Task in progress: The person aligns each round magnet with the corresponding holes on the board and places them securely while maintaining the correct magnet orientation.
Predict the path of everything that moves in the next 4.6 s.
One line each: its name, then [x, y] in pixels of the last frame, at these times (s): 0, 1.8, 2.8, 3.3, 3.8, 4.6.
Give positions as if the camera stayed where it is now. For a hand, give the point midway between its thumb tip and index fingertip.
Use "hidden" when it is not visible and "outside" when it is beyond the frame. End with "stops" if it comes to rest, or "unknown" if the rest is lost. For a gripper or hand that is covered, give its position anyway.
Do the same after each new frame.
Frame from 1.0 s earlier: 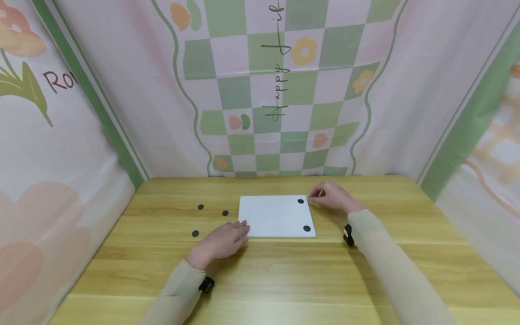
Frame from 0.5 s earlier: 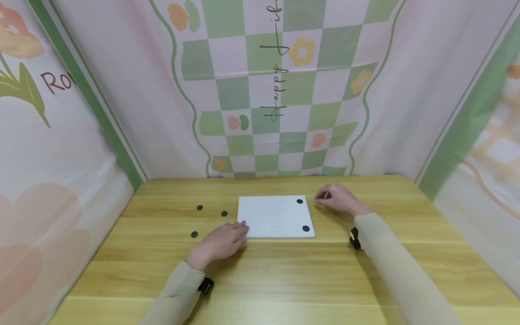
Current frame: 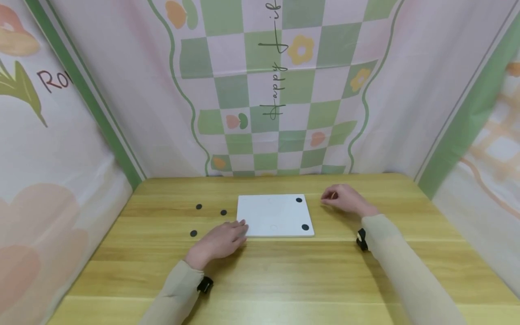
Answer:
right hand: [333, 201] [348, 202] [351, 204] stops

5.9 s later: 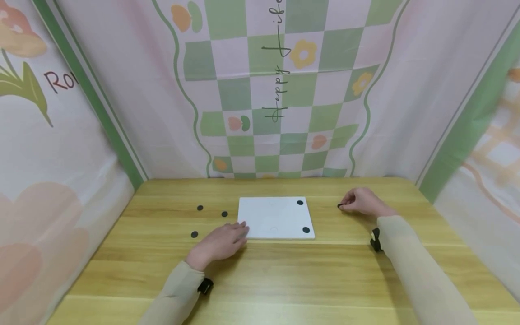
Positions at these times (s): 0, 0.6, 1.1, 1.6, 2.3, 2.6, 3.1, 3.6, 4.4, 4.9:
black round magnet: [340, 206] [332, 204] [326, 202] [319, 200] [312, 198] [310, 199] [305, 200] [299, 200] [295, 200] [292, 200]
right hand: [352, 207] [344, 206] [339, 204] [331, 202] [325, 201] [322, 201] [317, 202] [312, 202] [307, 202] [304, 201]

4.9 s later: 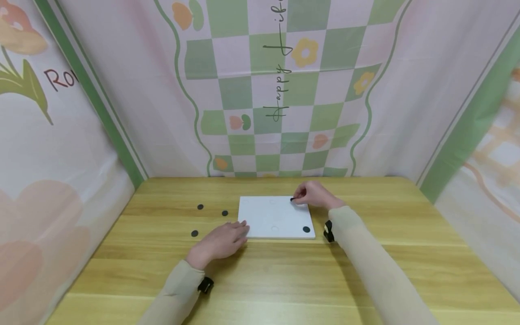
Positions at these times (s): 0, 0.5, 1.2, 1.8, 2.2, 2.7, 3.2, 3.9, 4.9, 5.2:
black round magnet: [292, 200] [289, 199] [285, 199] [279, 199] [276, 199] [273, 200] stops
right hand: [305, 201] [301, 201] [297, 200] [291, 201] [288, 201] [284, 201] [283, 201] [283, 202] [284, 200] [286, 198]

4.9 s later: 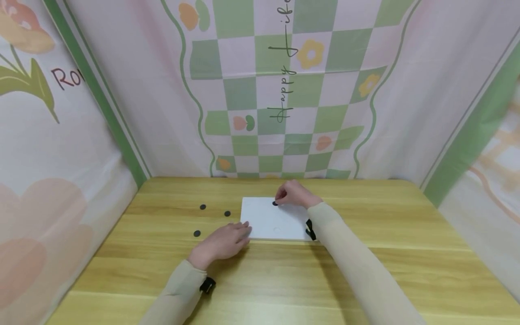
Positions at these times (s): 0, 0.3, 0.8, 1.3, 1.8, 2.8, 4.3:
right hand: [287, 201] [289, 199] [294, 198] [299, 201] [304, 206] [311, 218] [315, 232]

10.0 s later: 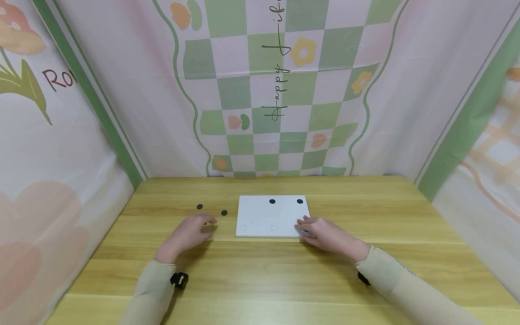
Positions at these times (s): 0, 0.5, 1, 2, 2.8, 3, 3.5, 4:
left hand: [226, 229] [217, 229] [211, 230] [209, 231] stops

